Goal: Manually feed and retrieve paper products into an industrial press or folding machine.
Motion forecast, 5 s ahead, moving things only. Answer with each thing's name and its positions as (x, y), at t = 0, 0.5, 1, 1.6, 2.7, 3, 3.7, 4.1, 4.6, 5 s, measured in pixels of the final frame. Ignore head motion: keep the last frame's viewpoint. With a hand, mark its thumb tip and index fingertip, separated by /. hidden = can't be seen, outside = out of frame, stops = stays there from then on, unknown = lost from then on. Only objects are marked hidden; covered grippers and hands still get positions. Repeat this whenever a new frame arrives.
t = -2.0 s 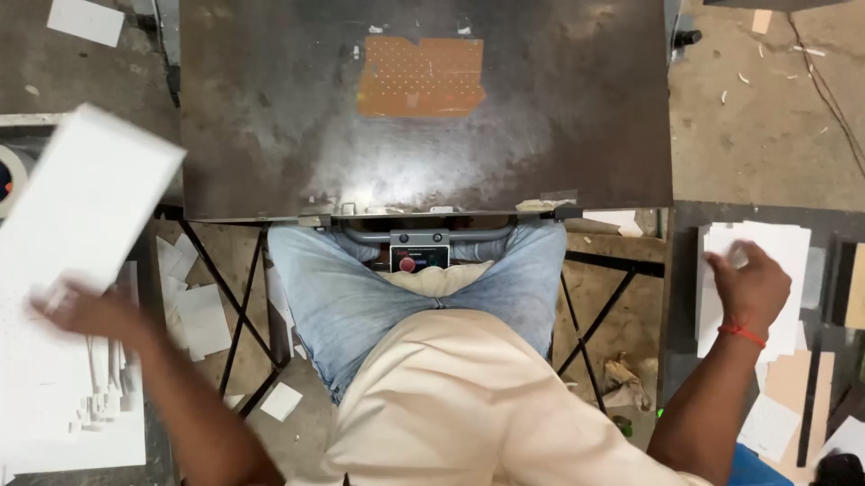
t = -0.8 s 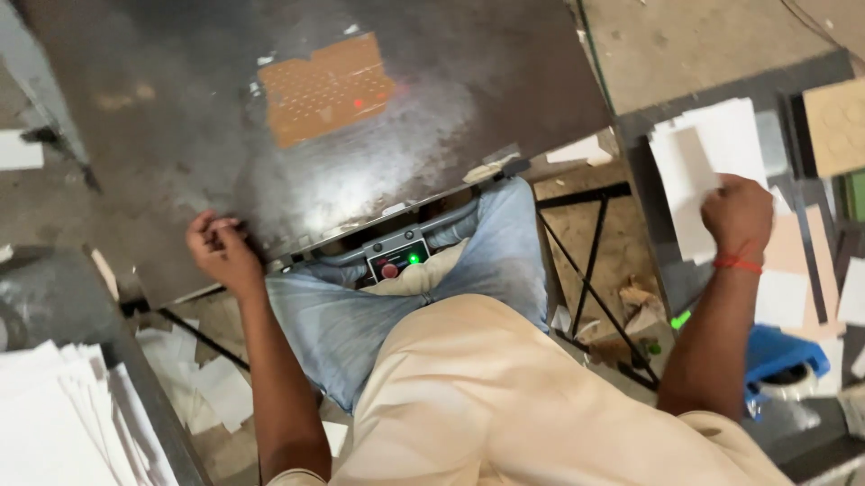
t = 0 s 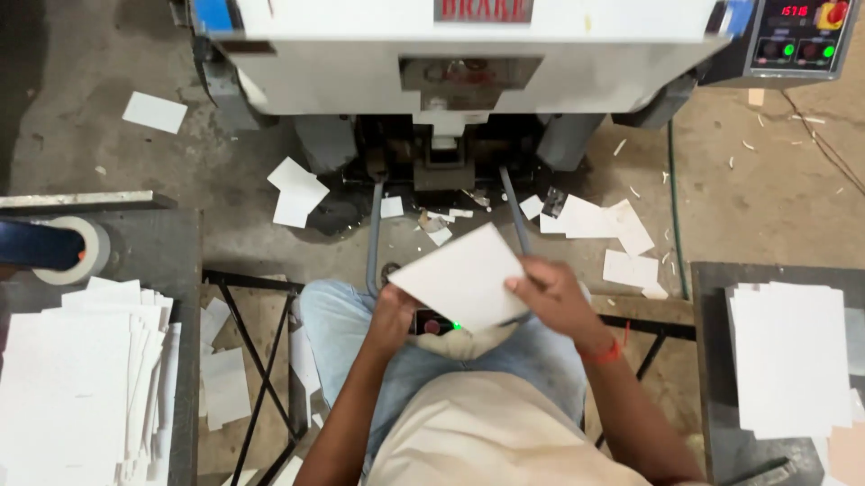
white paper sheet: (462, 279) (460, 311) (467, 308) (552, 108) (441, 147) (441, 150) (445, 152) (439, 134) stops
left hand: (407, 284)/(426, 273) (417, 293)/(439, 289) (395, 285)/(402, 281) (328, 293)/(339, 293) (323, 295)/(335, 295) (322, 297)/(334, 296) (371, 294)/(362, 302) (337, 291)/(332, 287) (153, 382)/(136, 378) (157, 375)/(136, 370)
right hand: (508, 283)/(499, 278) (495, 317)/(490, 312) (507, 304)/(503, 298) (576, 163)/(567, 128) (449, 175)/(430, 162) (440, 176)/(430, 160) (436, 170)/(433, 161) (519, 226)/(512, 217) (722, 335)/(765, 345) (738, 348)/(762, 346)

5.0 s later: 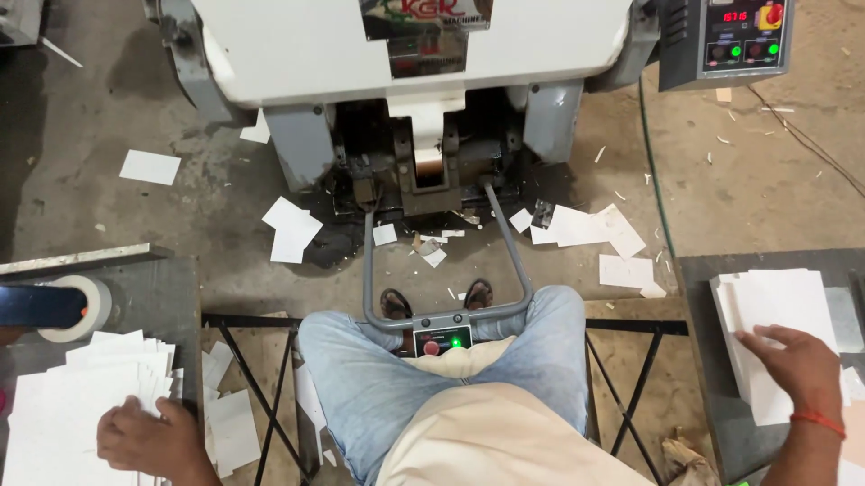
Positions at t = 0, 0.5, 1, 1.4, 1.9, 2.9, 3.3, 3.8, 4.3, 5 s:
white paper sheet: (423, 156) (423, 156) (423, 156) (432, 166) (160, 267) (76, 441) stops
white paper sheet: (787, 337) (787, 337) (799, 328) (563, 165) (446, 180) (428, 163) (432, 167) (428, 117) hidden hidden
left hand: (163, 417)/(142, 415) (354, 319)/(354, 313) (376, 144)/(386, 150) (384, 155)/(383, 164) (136, 337)/(98, 341) (140, 435)/(118, 449) (158, 420)/(117, 448) (182, 411)/(111, 450) (184, 421)/(115, 453) (335, 320)/(333, 312)
right hand: (738, 338)/(762, 333) (741, 354)/(760, 361) (809, 368)/(804, 346) (585, 199)/(581, 180) (462, 206)/(435, 193) (418, 189)/(418, 182) (419, 183)/(421, 185) (753, 303)/(773, 326) (739, 320)/(763, 325) (761, 361)/(770, 358)

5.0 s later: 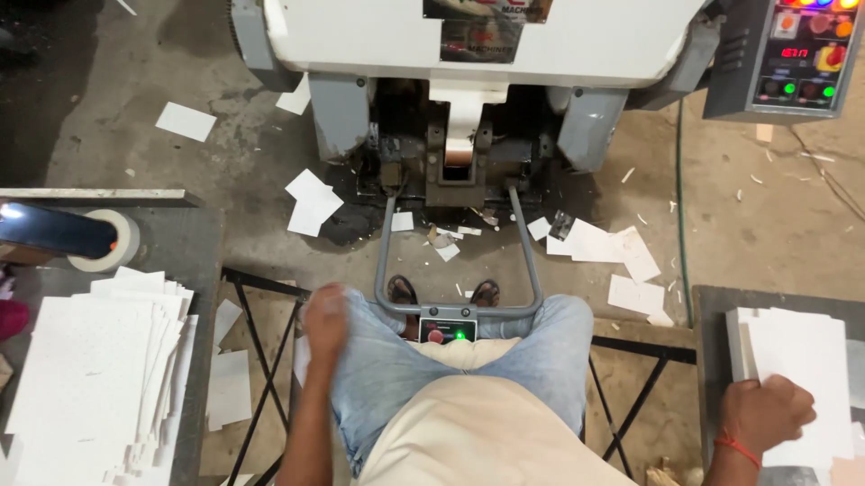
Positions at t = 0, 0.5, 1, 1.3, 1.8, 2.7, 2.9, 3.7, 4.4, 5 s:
white paper sheet: hidden hidden (459, 158) (414, 142) (74, 378) stops
white paper sheet: (800, 378) (785, 368) (573, 152) (499, 158) (447, 155) (440, 157) (443, 154) hidden hidden hidden
left hand: (338, 298)/(338, 290) (451, 224)/(451, 223) (410, 141)/(408, 154) (372, 167)/(370, 168) (76, 437)/(43, 438) (142, 387)/(124, 406) (151, 383)/(131, 402) (159, 397)/(124, 419) (434, 294)/(436, 279) (369, 6)/(379, 16)
right hand: (752, 396)/(761, 395) (796, 408)/(798, 389) (594, 200)/(592, 177) (510, 188)/(507, 173) (458, 185)/(447, 174) (438, 179)/(442, 172) (439, 183)/(443, 178) (737, 332)/(755, 346) (744, 323)/(757, 318) (751, 393)/(776, 407)

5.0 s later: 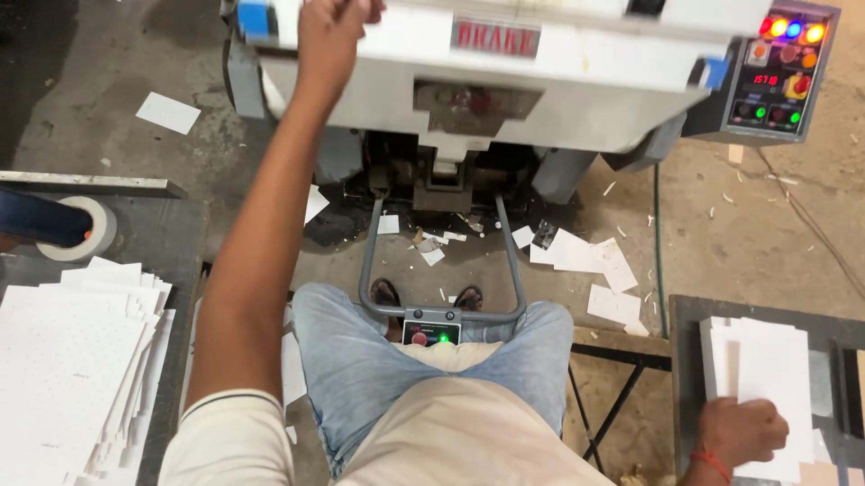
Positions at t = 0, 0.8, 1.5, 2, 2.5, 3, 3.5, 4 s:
white paper sheet: hidden (436, 149) (56, 370) stops
white paper sheet: (768, 385) (513, 152) (445, 155) (448, 152) (451, 153) (454, 121) hidden hidden
left hand: (370, 1)/(379, 13) (398, 154)/(391, 154) (70, 410)/(51, 423) (149, 362)/(111, 365) (159, 358)/(109, 365) (154, 373)/(115, 374) (276, 275)/(271, 271) (338, 279)/(337, 277)
right hand: (733, 402)/(757, 416) (530, 202)/(525, 183) (457, 185)/(439, 171) (438, 174)/(440, 170) (441, 168)/(444, 167) (735, 264)/(732, 247) (718, 329)/(740, 330) (717, 334)/(736, 327)

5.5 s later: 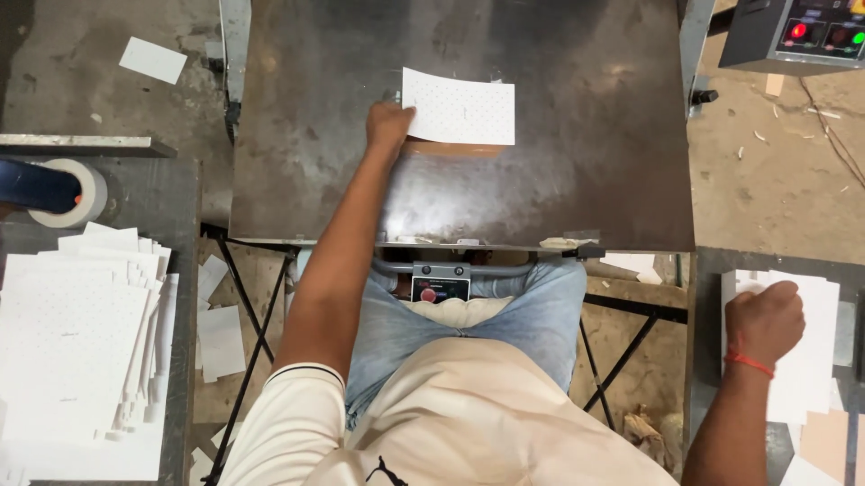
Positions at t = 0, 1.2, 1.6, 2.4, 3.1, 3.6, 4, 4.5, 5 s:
white paper sheet: (459, 109) (62, 335) stops
white paper sheet: (791, 344) (454, 112) (454, 111) hidden hidden hidden (472, 26) (463, 117) (429, 108)
white paper sheet: hidden (784, 349) (784, 349) (784, 349) (784, 349) (784, 349) (784, 349) (784, 349) (769, 312)
left hand: (412, 109)/(407, 116) (143, 340)/(118, 338) (144, 342)/(121, 334) (147, 333)/(126, 336) (392, 244)/(392, 237) (395, 248)/(398, 246) (438, 247)/(442, 240) (411, 116)/(396, 116) (382, 127)/(381, 129)
right hand: (754, 308)/(764, 310) (432, 139)/(421, 126) (439, 131)/(433, 122) (583, 132)/(578, 123) (725, 304)/(758, 297) (737, 302)/(752, 294) (733, 304)/(747, 291) (732, 306)/(746, 290) (745, 322)/(774, 319)

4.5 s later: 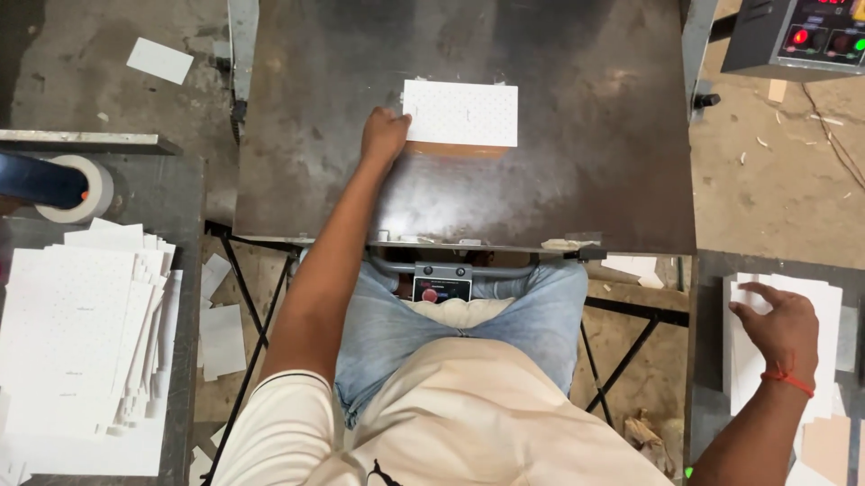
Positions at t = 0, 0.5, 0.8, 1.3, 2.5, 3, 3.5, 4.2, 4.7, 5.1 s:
white paper sheet: (461, 113) (427, 104) (144, 235) (59, 328) stops
white paper sheet: (787, 347) (769, 311) (740, 279) (466, 116) hidden hidden hidden (452, 75) (457, 106) (120, 219)
white paper sheet: hidden hidden (782, 343) (782, 343) (782, 343) (782, 343) (782, 343) (777, 338) (614, 139) (461, 119)
left hand: (408, 113)/(394, 112) (379, 123)/(379, 125) (117, 300)/(83, 304) (131, 348)/(120, 345) (135, 350)/(115, 351) (140, 351)/(128, 354) (143, 353)/(129, 353) (375, 128)/(380, 121) (409, 112)/(405, 117) (87, 299)/(92, 285)
right hand: (731, 305)/(746, 289) (744, 321)/(773, 318) (711, 263)/(729, 265) (436, 138)/(425, 117) outside (736, 312)/(748, 325) (736, 296)/(743, 314) (745, 355)/(770, 340) (633, 186)/(629, 168) (474, 153)/(454, 135)

